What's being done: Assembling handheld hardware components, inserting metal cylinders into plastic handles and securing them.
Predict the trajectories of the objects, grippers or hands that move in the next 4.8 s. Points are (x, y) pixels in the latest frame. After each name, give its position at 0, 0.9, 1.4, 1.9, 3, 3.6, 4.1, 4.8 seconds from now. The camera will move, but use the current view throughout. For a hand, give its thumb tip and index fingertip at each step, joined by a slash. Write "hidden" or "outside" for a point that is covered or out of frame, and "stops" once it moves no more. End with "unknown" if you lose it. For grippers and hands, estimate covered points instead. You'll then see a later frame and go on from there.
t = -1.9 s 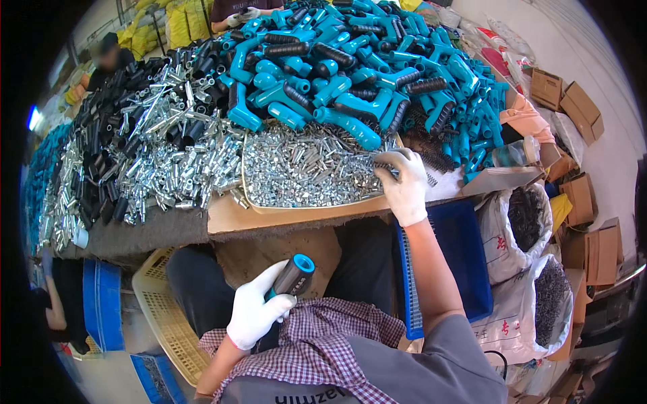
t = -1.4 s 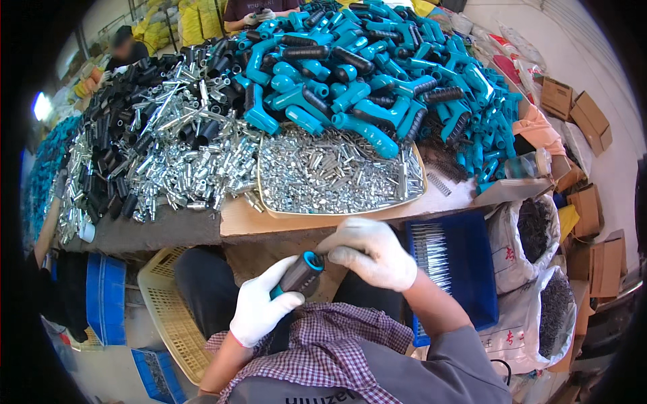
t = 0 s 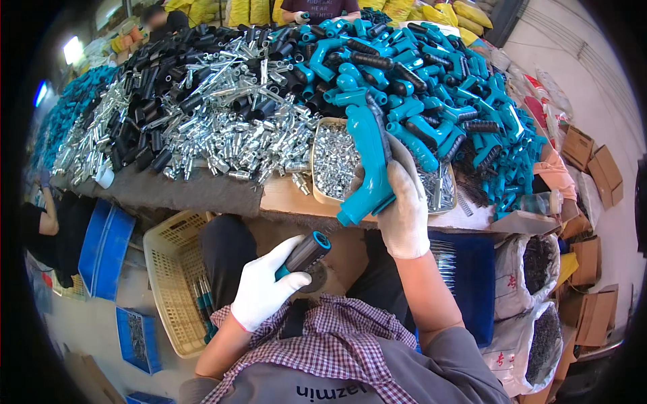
black and teal barrel with metal tube: (297, 260) (284, 309) (276, 282) (258, 260) (273, 281) (283, 269) (275, 265) (320, 255)
teal pistol handle with black grip: (370, 162) (371, 251) (356, 254) (324, 223) (331, 283) (321, 292) (314, 298) (326, 301)
left hand: (317, 280)/(297, 239) (291, 310)/(305, 300) (285, 306)/(279, 276) (282, 285)/(272, 271) (274, 283)/(272, 274) (192, 149)/(184, 140) (205, 153)/(197, 143) (193, 192)/(189, 178)
right hand: (399, 164)/(378, 136) (354, 299)/(329, 295) (390, 231)/(363, 209) (374, 250)/(352, 221) (317, 254)/(316, 248) (289, 288)/(289, 271) (280, 281)/(279, 275) (317, 272)/(308, 253)

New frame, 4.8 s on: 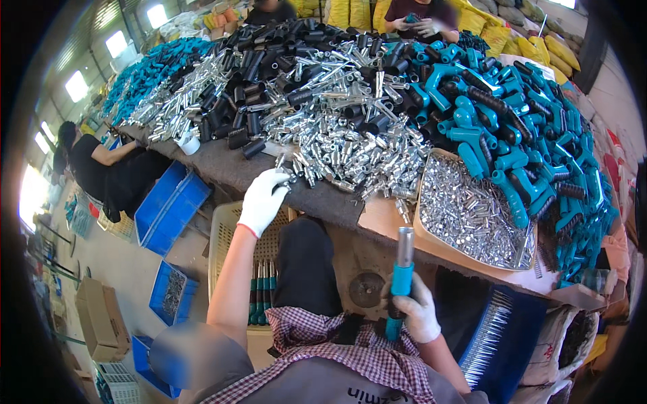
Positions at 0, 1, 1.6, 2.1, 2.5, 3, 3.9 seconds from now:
black and teal barrel with metal tube: (401, 284) (394, 294) (403, 308) (401, 310) (425, 298) (372, 301) hidden
teal pistol handle with black grip: (393, 328) (460, 315) (452, 318) (460, 315) (354, 309) (359, 315) (367, 289)
silver metal nozzle fitting: (280, 167) (343, 255) (358, 281) (360, 293) (492, 281) hidden hidden
left hand: (285, 186)/(284, 172) (352, 266)/(351, 257) (357, 294)/(370, 285) (357, 299)/(369, 289) (355, 328)/(377, 283) (365, 317)/(378, 295) (377, 297)/(369, 285)
right hand: (394, 299)/(390, 278) (391, 303)/(394, 272) (387, 314)/(388, 295) (386, 315)/(393, 294) (478, 282)/(459, 280) (362, 283)/(359, 286) (365, 265)/(359, 263)

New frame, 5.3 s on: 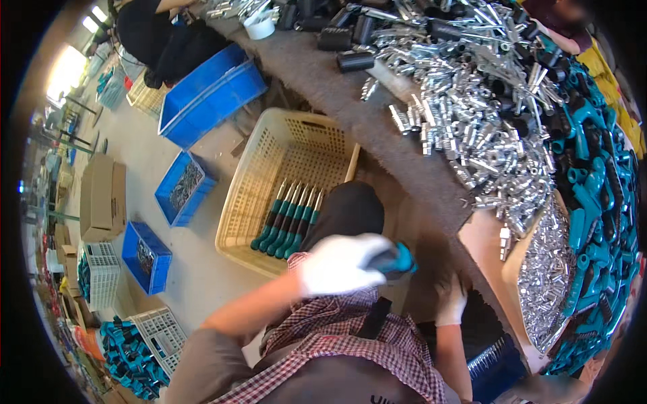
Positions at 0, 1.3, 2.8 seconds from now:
teal pistol handle with black grip: (392, 261) (260, 230) hidden
left hand: (374, 280)/(375, 253) (287, 205)/(286, 207) (349, 190)/(349, 189)
right hand: (452, 273)/(447, 264) (439, 308)/(439, 302) (468, 312)/(479, 304)

